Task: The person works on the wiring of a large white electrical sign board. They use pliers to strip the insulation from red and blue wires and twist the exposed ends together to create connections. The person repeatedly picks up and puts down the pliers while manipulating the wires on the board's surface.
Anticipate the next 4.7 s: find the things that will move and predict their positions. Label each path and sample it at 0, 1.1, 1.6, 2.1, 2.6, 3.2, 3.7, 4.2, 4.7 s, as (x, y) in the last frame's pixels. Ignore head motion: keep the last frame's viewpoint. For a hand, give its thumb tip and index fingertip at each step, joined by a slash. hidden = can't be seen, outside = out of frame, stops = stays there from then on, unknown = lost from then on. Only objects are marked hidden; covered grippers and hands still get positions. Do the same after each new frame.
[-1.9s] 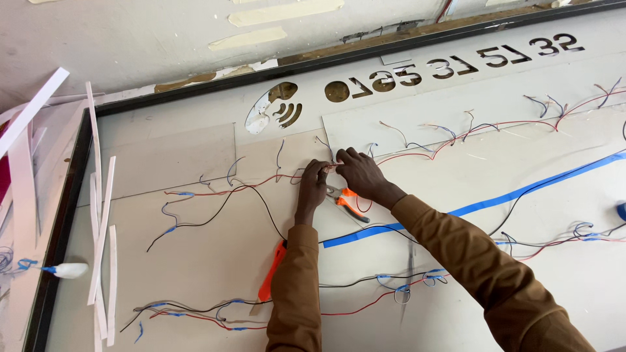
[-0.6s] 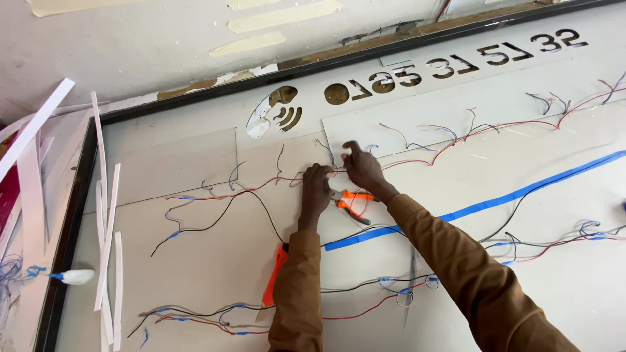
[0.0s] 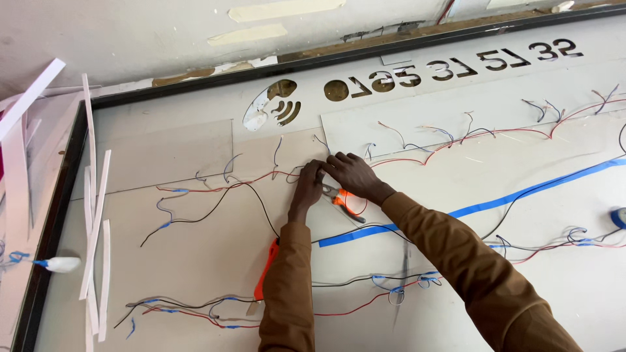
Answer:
right hand: (333, 167)/(328, 168) (342, 169)/(334, 167) (349, 173)/(334, 168) (339, 169)/(333, 166) (330, 165)/(333, 166) (333, 162)/(334, 168) (334, 170)/(333, 168) (330, 165)/(334, 167) (330, 161)/(335, 153)

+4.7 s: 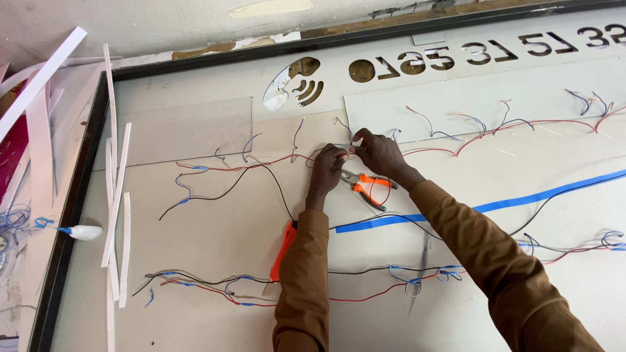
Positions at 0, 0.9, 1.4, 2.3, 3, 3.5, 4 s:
right hand: (351, 148)/(357, 140) (358, 151)/(355, 156) (356, 153)/(348, 159) (350, 155)/(351, 161) (349, 153)/(351, 153) (350, 146)/(351, 162) (363, 163)/(362, 170)

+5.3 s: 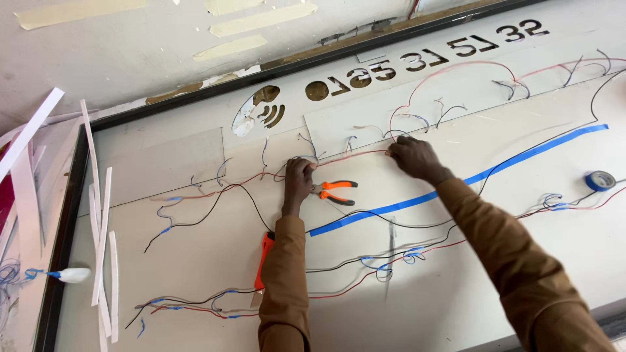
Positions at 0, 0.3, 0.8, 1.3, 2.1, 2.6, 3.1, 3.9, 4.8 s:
orange-handled pliers: (330, 191) (328, 191) (335, 194) (412, 179) (364, 180) (351, 178) (347, 169) (348, 162) (361, 166)
long red wire: (340, 158) (328, 145) (328, 145) (346, 142) (349, 158) (338, 159) (338, 157) (337, 155) (335, 146)
left hand: (313, 162)/(313, 169) (299, 161)/(296, 153) (314, 177)/(318, 175) (320, 141)/(328, 143) (334, 157)/(335, 158) (332, 156)/(334, 165) (336, 156)/(339, 161) (321, 159)/(322, 155) (329, 150)/(333, 147)
right hand: (391, 154)/(391, 151) (335, 192)/(332, 186) (337, 201)/(334, 186) (412, 179)/(401, 171) (363, 195)/(351, 178) (349, 185)/(344, 181) (341, 175)/(341, 171) (344, 172)/(346, 159) (366, 177)/(355, 162)

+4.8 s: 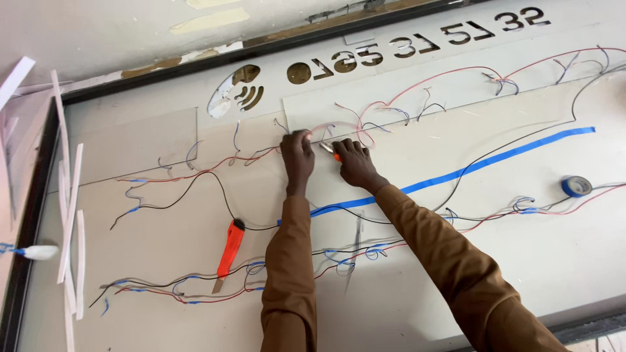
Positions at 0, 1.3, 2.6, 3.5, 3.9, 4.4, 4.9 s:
orange-handled pliers: (336, 155) (347, 184) stops
long red wire: (311, 132) (325, 143) (327, 153) (322, 149) stops
left hand: (307, 136)/(311, 133) (317, 148)/(320, 143) (328, 158)/(330, 153) (319, 151)/(323, 151) stops
right hand: (345, 166)/(335, 150) (337, 150)/(336, 155) (335, 162)/(334, 160) (327, 148)/(329, 148) stops

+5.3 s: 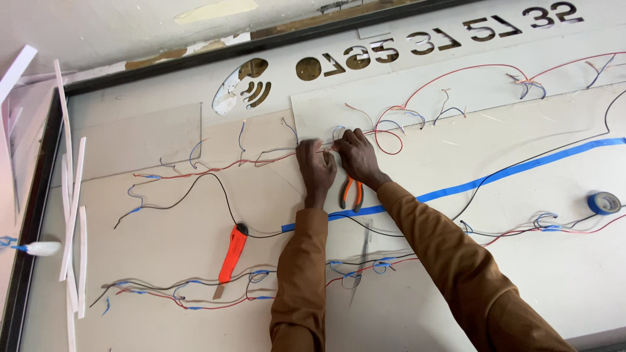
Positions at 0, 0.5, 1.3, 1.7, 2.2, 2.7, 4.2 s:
left hand: (324, 151)/(323, 142) (335, 158)/(331, 149) (325, 146)/(326, 146) (328, 150)/(327, 148) (334, 154)/(335, 152) (331, 153)/(335, 153) (323, 143)/(326, 147)

